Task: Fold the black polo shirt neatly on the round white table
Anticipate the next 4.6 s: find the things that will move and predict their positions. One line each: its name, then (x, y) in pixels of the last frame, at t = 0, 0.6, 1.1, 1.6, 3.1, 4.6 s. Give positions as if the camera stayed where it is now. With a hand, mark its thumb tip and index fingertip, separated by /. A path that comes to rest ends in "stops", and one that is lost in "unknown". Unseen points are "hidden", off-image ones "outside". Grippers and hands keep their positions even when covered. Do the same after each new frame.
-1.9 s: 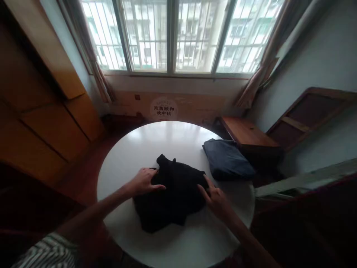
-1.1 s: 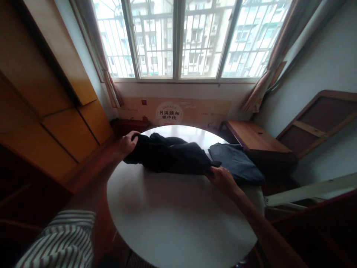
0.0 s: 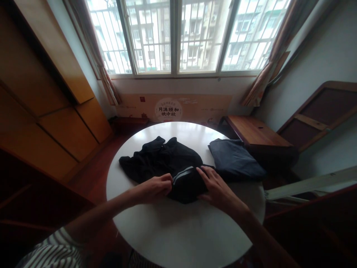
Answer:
black polo shirt: (170, 168) (170, 179) (171, 180) (168, 188) (166, 153) (177, 162)
left hand: (167, 192)/(167, 197) (160, 222)/(175, 227) (155, 200)/(162, 199) (187, 163)/(192, 164) (152, 123)/(151, 121) (163, 159)/(167, 156)
right hand: (200, 192)/(196, 169) (197, 223)/(186, 186) (204, 184)/(195, 178) (186, 195)/(182, 197) (222, 129)/(217, 135) (183, 211)/(184, 194)

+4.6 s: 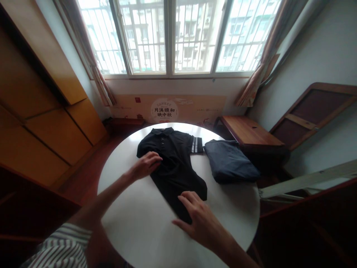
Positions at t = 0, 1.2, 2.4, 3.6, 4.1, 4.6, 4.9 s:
black polo shirt: (172, 165) (171, 162) (164, 181) (163, 182) (160, 181) (164, 182) (163, 184)
left hand: (158, 162)/(161, 159) (155, 179)/(166, 172) (145, 151)/(144, 150) (155, 161)/(147, 161) (136, 140)/(135, 136) (163, 138)/(158, 138) (157, 149)/(154, 149)
right hand: (178, 217)/(179, 198) (203, 187)/(200, 188) (170, 185)/(164, 175) (168, 187)/(164, 175) (168, 187)/(164, 175) (168, 187)/(164, 175) (179, 170)/(185, 152)

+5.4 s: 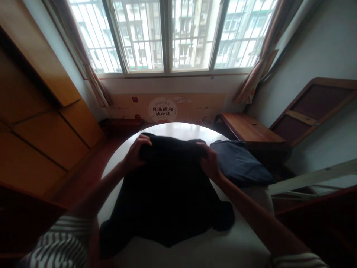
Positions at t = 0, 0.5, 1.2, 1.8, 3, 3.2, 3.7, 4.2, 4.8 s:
black polo shirt: (168, 188) (175, 166) (174, 192) (177, 193) (182, 193) (181, 193) (178, 194) (175, 190) (177, 188)
left hand: (155, 152)/(153, 143) (168, 174)/(169, 161) (139, 186)/(139, 188) (167, 161)/(167, 159) (164, 137)/(160, 134) (152, 134)/(149, 127) (162, 144)/(160, 139) (167, 145)/(163, 140) (167, 145)/(163, 140)
right hand: (198, 154)/(191, 145) (191, 180)/(190, 171) (208, 244)/(204, 237) (169, 189)/(165, 177) (169, 189)/(165, 177) unknown

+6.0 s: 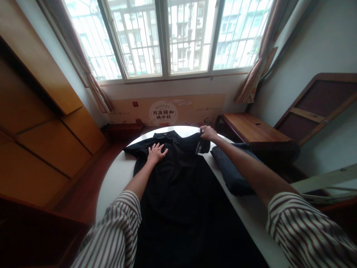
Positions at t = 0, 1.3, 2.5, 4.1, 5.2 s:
black polo shirt: (178, 195) (176, 196) (176, 202) (174, 200) (169, 193)
left hand: (167, 149)/(163, 145) outside/(144, 263) outside (127, 145)/(122, 142) unknown
right hand: (199, 136)/(201, 134) (250, 267)/(231, 254) outside/(257, 267) (175, 187)/(175, 189) unknown

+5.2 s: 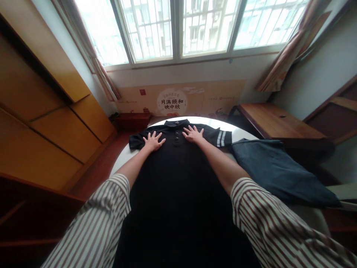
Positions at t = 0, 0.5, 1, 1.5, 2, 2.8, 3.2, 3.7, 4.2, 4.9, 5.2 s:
black polo shirt: (180, 188) (180, 188) (180, 188) (181, 188) (181, 189) (181, 193) (183, 199) (180, 190) (182, 188) stops

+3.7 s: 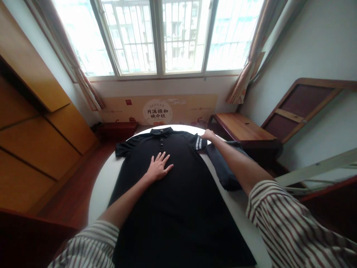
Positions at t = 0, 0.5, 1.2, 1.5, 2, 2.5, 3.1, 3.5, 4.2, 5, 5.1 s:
black polo shirt: (166, 192) (169, 190) (170, 190) (170, 189) (170, 188) (170, 187) (168, 191) (169, 187) (167, 185) (168, 188) (168, 189)
left hand: (173, 165)/(170, 155) (174, 165)/(170, 155) (174, 165)/(170, 155) (174, 165)/(171, 155) (173, 166)/(171, 155) (173, 166)/(171, 155) (150, 147)/(153, 146) (151, 132)/(149, 131) (146, 131)/(148, 128) unknown
right hand: (200, 138)/(203, 137) (196, 132)/(198, 132) (183, 131)/(186, 130) (181, 129)/(183, 127) unknown

